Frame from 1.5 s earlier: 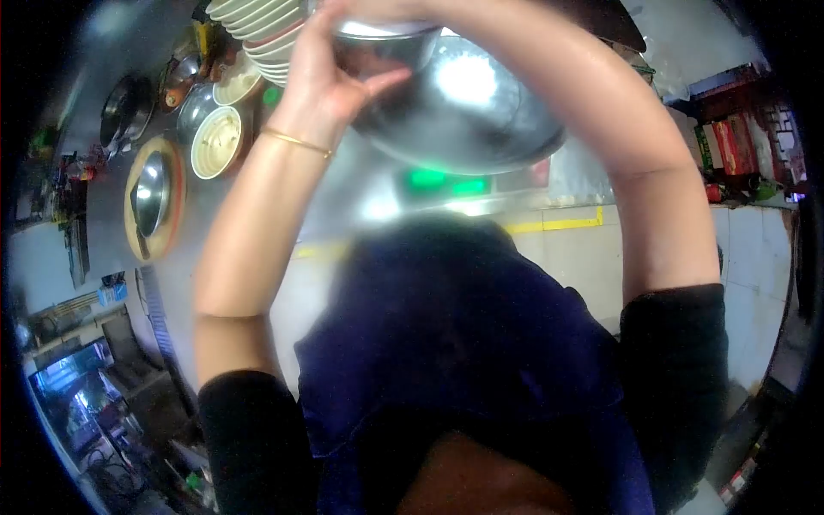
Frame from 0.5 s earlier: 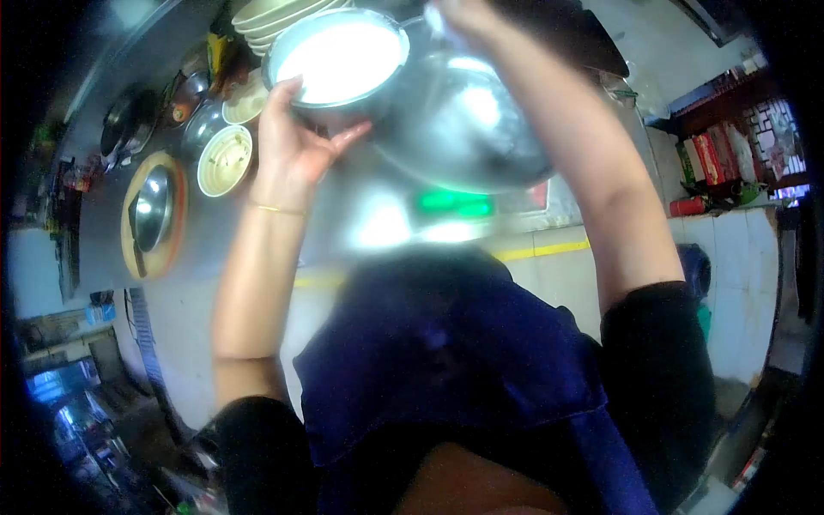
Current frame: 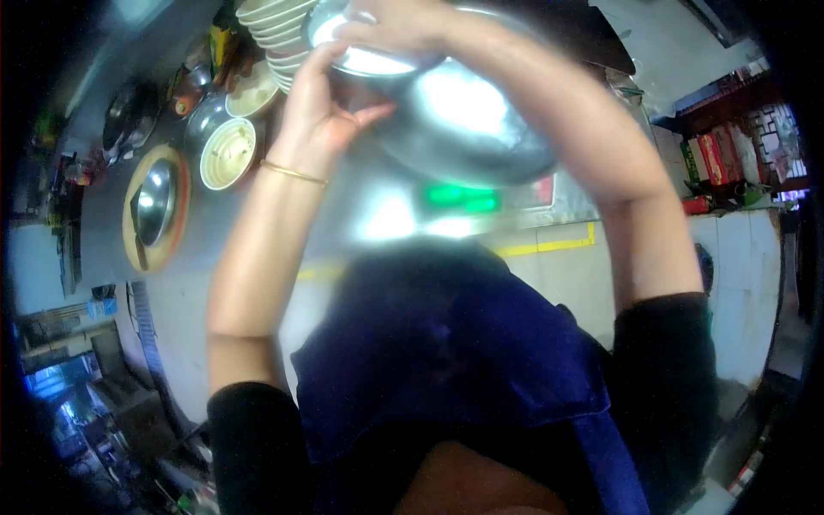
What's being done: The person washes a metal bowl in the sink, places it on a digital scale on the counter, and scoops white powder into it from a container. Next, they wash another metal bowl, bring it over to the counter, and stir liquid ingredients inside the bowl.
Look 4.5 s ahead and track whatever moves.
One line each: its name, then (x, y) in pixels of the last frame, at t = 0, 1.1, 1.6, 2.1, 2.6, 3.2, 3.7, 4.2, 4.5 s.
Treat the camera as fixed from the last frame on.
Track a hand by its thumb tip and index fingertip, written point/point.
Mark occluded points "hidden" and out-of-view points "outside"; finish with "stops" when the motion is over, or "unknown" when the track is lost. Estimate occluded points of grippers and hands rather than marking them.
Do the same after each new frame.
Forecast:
small steel pot of white powder: (371, 46) (357, 52) (406, 59) (329, 77) (347, 73) (366, 68) (366, 71) (365, 75) (371, 77)
left hand: (347, 45)/(351, 54) (319, 65)/(323, 66) (377, 59)/(370, 57) (302, 88)/(306, 82) unknown
right hand: (345, 40)/(364, 15) outside (368, 11)/(356, 29) (441, 45)/(417, 36) unknown

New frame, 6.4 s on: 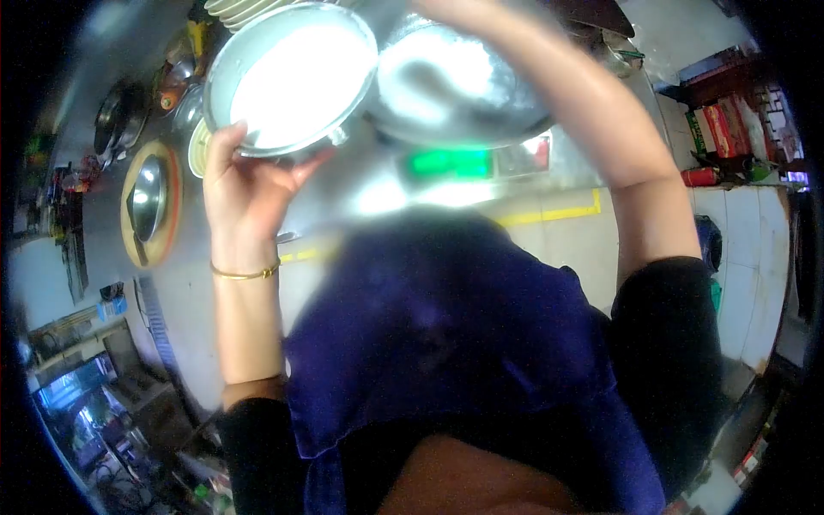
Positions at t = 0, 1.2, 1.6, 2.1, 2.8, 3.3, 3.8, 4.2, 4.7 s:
small steel pot of white powder: (291, 81) (272, 280) (240, 382) (235, 441) (238, 502) (262, 513) (260, 511) (217, 508) hidden
left hand: (244, 123)/(270, 98) (253, 330)/(262, 291) (244, 411)/(242, 385) (242, 459)/(249, 445) (243, 507)/(248, 504) outside outside/(269, 513) (207, 502)/(215, 505) (153, 441)/(155, 436)
right hand: outside outside/(345, 6) (177, 339)/(187, 331) (236, 450)/(234, 452) (224, 498)/(225, 502) (204, 479)/(205, 477) (183, 471)/(185, 470) (132, 410)/(134, 414) (110, 351)/(110, 354)

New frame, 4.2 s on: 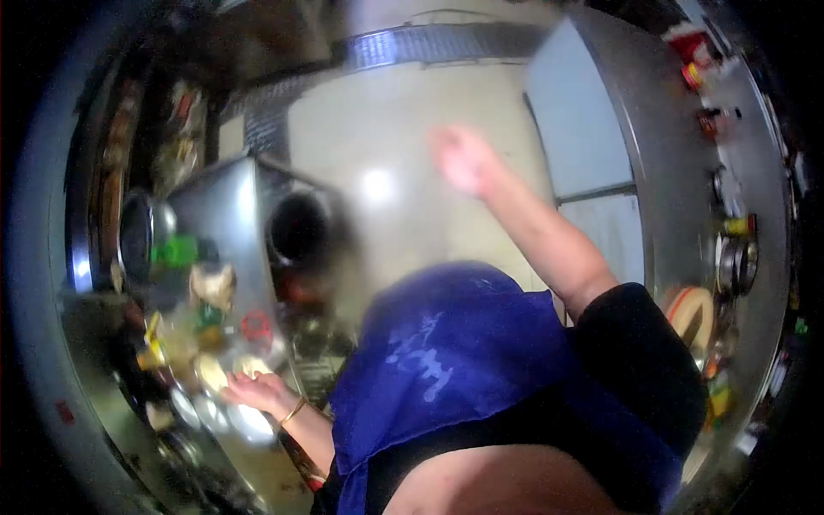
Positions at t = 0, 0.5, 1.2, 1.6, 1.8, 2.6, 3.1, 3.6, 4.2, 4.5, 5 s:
left hand: (227, 376)/(224, 376) (285, 102)/(295, 104) outside outside outside outside outside outside outside outside outside
right hand: (445, 128)/(431, 132) (545, 73)/(539, 70) (612, 28)/(609, 25) (611, 0)/outside (615, 8)/(612, 4) outside outside outside outside outside outside

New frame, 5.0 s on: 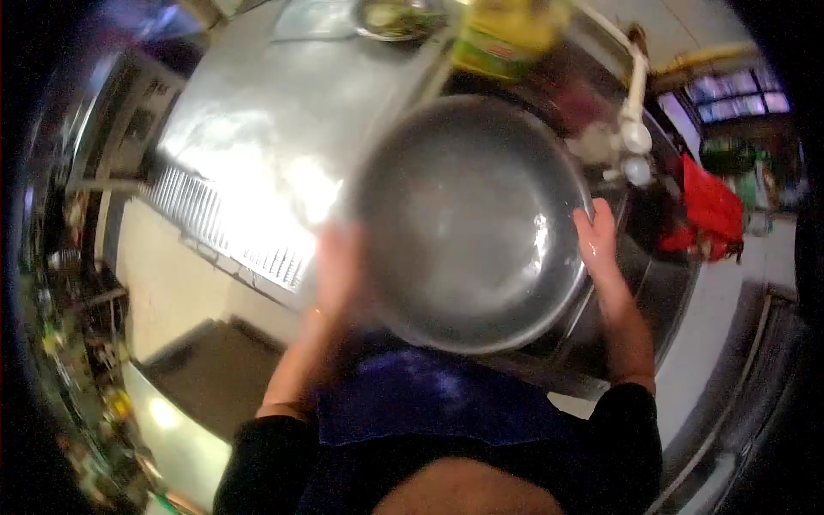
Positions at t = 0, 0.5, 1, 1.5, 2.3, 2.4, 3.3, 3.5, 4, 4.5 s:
large steel basin: (469, 224) (195, 279) (90, 304) (70, 326) (80, 407) (84, 415) (128, 489) (138, 499) outside outside
left hand: (355, 226)/(354, 224) (152, 284)/(159, 284) (96, 337)/(99, 336) (97, 368)/(97, 365) (101, 432)/(100, 429) (105, 440)/(103, 437) (146, 503)/(145, 501) (156, 512)/(155, 511) outside outside
right hand: (575, 209)/(582, 212) (299, 181)/(307, 173) (94, 216)/(96, 209) (56, 274)/(57, 272) (67, 382)/(66, 382) (71, 392)/(71, 392) (115, 476)/(115, 476) (124, 487)/(124, 486) outside outside

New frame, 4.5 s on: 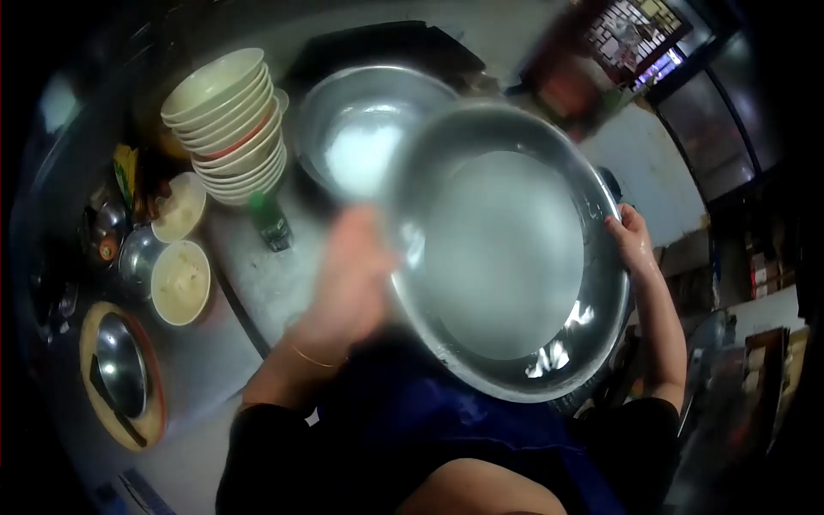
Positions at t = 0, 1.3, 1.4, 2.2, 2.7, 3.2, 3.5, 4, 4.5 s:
large steel basin: (507, 251) (510, 173) (514, 172) (544, 173) (546, 167) (548, 162) (548, 164) (547, 164) (525, 145)
left hand: (386, 250)/(390, 220) (456, 218)/(446, 191) (465, 212)/(453, 186) (496, 205)/(486, 184) (494, 202)/(486, 181) (494, 199)/(485, 176) (493, 198)/(483, 177) (491, 199)/(480, 178) (485, 194)/(465, 165)
right hand: (607, 218)/(608, 219) (568, 119)/(569, 119) (568, 117)/(570, 117) (594, 114)/(592, 110) (590, 106)/(589, 104) (593, 94)/(589, 86) (589, 91)/(587, 85) (589, 90)/(586, 85) (580, 76)/(578, 76)

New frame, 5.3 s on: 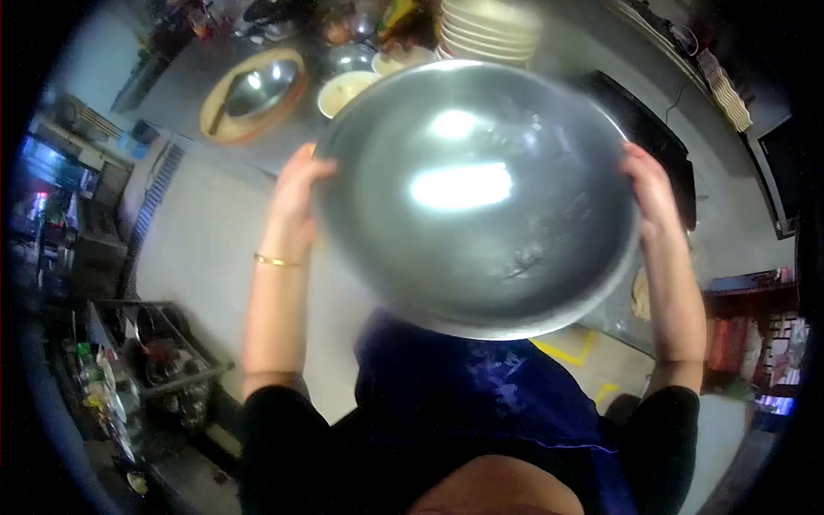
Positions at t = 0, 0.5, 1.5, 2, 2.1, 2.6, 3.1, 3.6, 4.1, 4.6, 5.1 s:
large steel basin: (476, 200) (302, 179) (292, 164) (279, 163) (280, 164) (293, 152) (321, 129) (358, 122) stops
red and cream paper bowl: (346, 93) (346, 93) (346, 93) (352, 91) (342, 64) (326, 62) stops
left hand: (330, 169)/(335, 152) (230, 210)/(227, 197) (237, 202)/(237, 204) (226, 208)/(227, 212) (227, 210)/(228, 212) (242, 205)/(241, 207) (264, 183)/(267, 183) (297, 209)/(298, 220) (343, 298)/(340, 289) (446, 249)/(443, 237) (495, 252)/(488, 240)
right hand: (624, 167)/(615, 148) (389, 148)/(391, 135) (384, 128)/(388, 132) (380, 102)/(384, 96) (367, 77)/(370, 72) (354, 71)/(358, 63) (503, 149)/(505, 130) (578, 149)/(580, 139) (615, 148)/(617, 151) (645, 354)/(656, 356) (639, 309)/(641, 310)

